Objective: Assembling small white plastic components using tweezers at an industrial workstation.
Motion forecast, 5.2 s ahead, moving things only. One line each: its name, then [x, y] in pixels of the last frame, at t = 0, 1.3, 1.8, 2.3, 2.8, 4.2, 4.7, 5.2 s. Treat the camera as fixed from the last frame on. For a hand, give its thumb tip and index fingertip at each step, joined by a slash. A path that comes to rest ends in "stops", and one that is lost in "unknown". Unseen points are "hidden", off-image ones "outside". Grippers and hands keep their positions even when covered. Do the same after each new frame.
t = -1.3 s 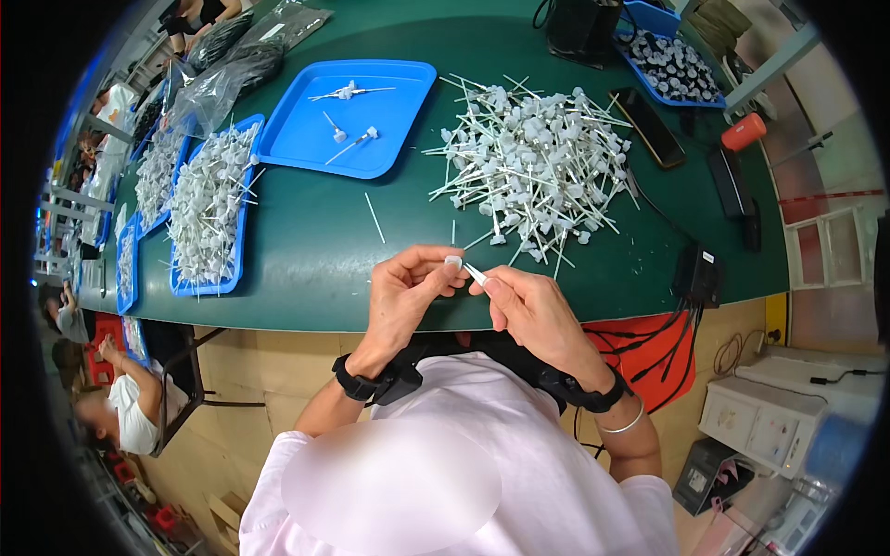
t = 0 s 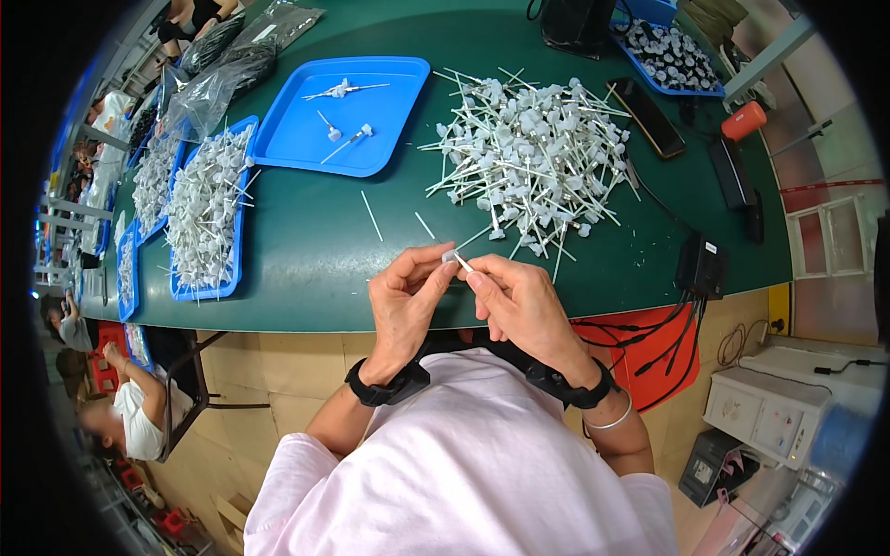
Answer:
white-tipped tweezers: [467, 268] [466, 268] [466, 270] [477, 269] [469, 265] [468, 267] [463, 272] [499, 267]
right hand: [472, 275]/[461, 276] [472, 275]/[462, 286] [477, 287]/[476, 275] [483, 285]/[490, 272] [479, 278]/[489, 274] [483, 284]/[489, 277] [485, 293]/[487, 281] [503, 281]/[512, 267]

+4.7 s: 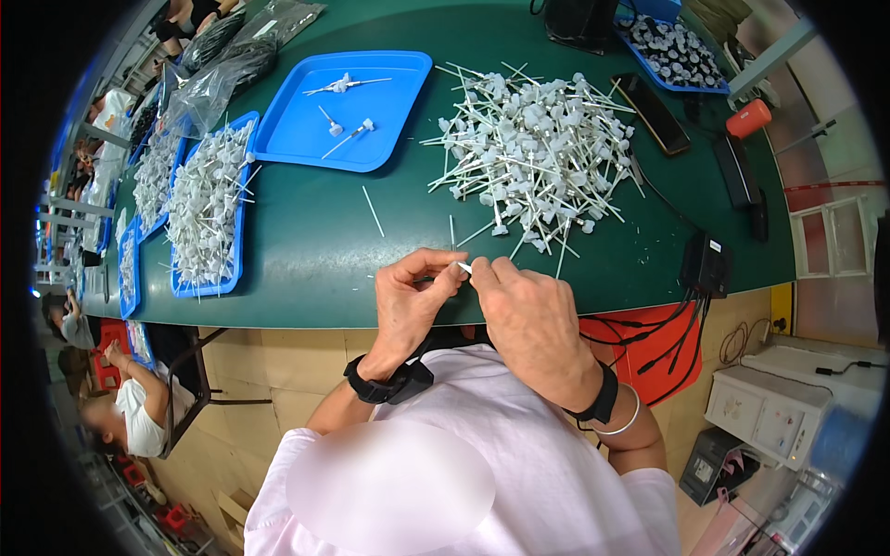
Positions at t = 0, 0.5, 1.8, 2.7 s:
white-tipped tweezers: [466, 268] [502, 264] [500, 282] [530, 280]
white plastic component with stem: [456, 265] [452, 240] [381, 199] [380, 122]
left hand: [456, 268]/[461, 254] [446, 248]/[454, 231] [379, 208]/[385, 189] [483, 234]/[498, 226]
right hand: [487, 290]/[489, 278] [506, 278]/[516, 264] [503, 292]/[503, 277] [526, 291]/[533, 274]

